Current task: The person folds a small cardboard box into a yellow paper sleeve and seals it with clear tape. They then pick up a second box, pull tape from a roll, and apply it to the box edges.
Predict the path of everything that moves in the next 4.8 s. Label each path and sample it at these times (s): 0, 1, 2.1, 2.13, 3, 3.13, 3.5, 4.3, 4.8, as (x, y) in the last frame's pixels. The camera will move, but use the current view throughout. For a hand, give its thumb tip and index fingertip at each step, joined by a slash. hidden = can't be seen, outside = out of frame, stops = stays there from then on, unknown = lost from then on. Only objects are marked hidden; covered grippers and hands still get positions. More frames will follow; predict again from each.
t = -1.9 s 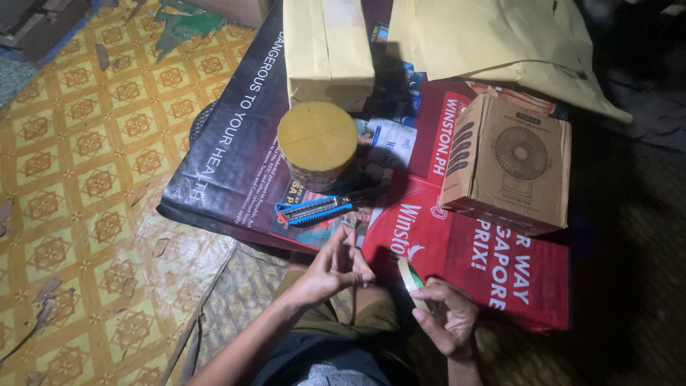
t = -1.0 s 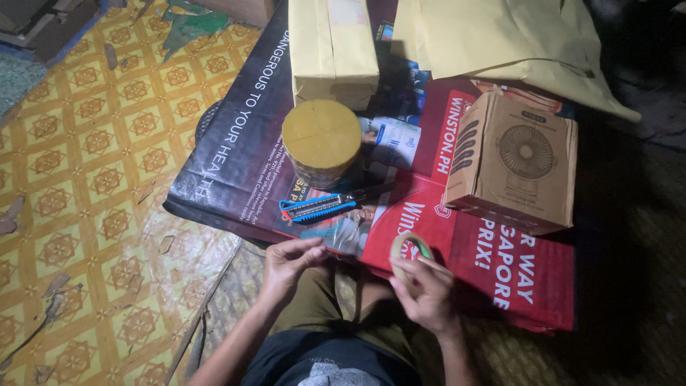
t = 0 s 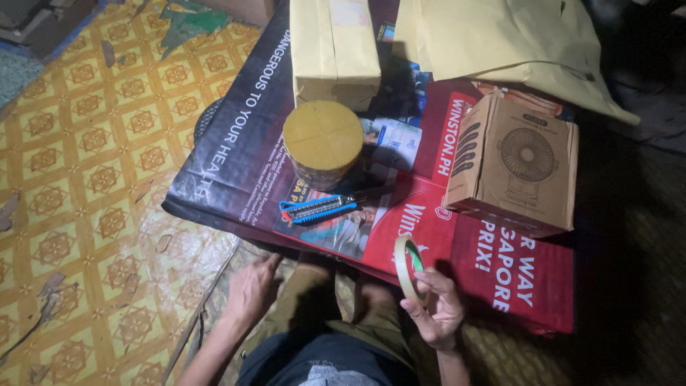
clear tape roll with green core: (411, 271) (389, 289) (387, 278) (387, 278) (387, 275) (386, 275) (383, 256) (394, 204) (388, 211)
left hand: (282, 273)/(282, 254) (364, 270)/(367, 264) (358, 262)/(353, 264) (357, 262)/(352, 265) (361, 258)/(350, 247) (359, 254)/(345, 240) (359, 232)/(338, 215) (353, 146)/(342, 125) (337, 139)/(323, 115)
right hand: (404, 305)/(420, 277) (375, 332)/(384, 304) (378, 312)/(391, 284) (379, 310)/(392, 282) (377, 299)/(389, 267) (376, 296)/(386, 265) (381, 265)/(384, 236) (380, 176)/(380, 186) (373, 179)/(372, 188)

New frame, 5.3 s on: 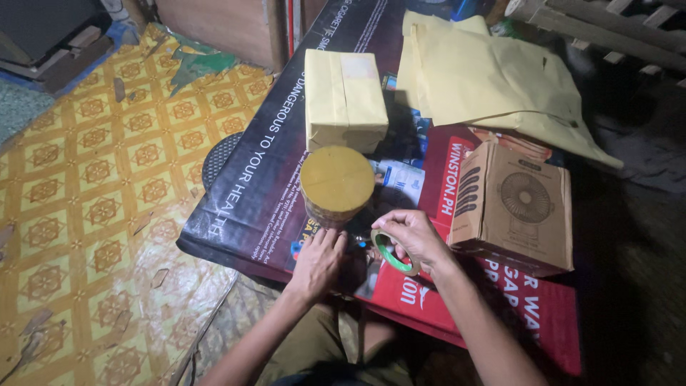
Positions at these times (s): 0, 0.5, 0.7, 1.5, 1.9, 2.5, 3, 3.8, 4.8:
clear tape roll with green core: (394, 253) (393, 252) (393, 251) (396, 250) (393, 251) (371, 279) (368, 289) (368, 277) (376, 267)
blue utility knife: (349, 246) (299, 280) (323, 262) (338, 255) (345, 258) (317, 241) (306, 238) (296, 229) (355, 180)
left hand: (340, 255)/(343, 232) (293, 292)/(288, 274) (316, 277)/(315, 255) (322, 277)/(322, 247) (341, 276)/(328, 250) (353, 249)/(348, 244) (341, 248)/(329, 236) (330, 243)/(318, 229) (351, 204)/(337, 181)
right hand: (382, 222)/(375, 227) (381, 223)/(375, 227) (382, 222)/(376, 227) (381, 222)/(379, 229) (383, 236)/(380, 239) (362, 263)/(358, 267) (355, 271)/(345, 252) (368, 271)/(362, 241) (370, 238)/(359, 241)

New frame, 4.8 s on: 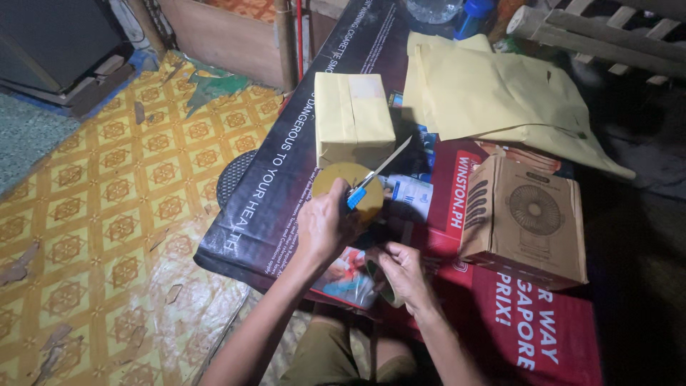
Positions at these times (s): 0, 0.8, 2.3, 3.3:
clear tape roll with green core: (383, 279) (382, 280) (391, 297) (385, 300)
blue utility knife: (358, 193) (339, 227) (318, 267) (294, 197)
round container with yellow top: (349, 193) (349, 193) (349, 193) (338, 210)
left hand: (357, 216)/(343, 195) (346, 239)/(327, 226) (317, 270)/(306, 260) (312, 208)/(297, 200)
right hand: (376, 250)/(366, 253) (374, 252)/(369, 256) (379, 266)/(373, 267) (381, 281)/(372, 283)

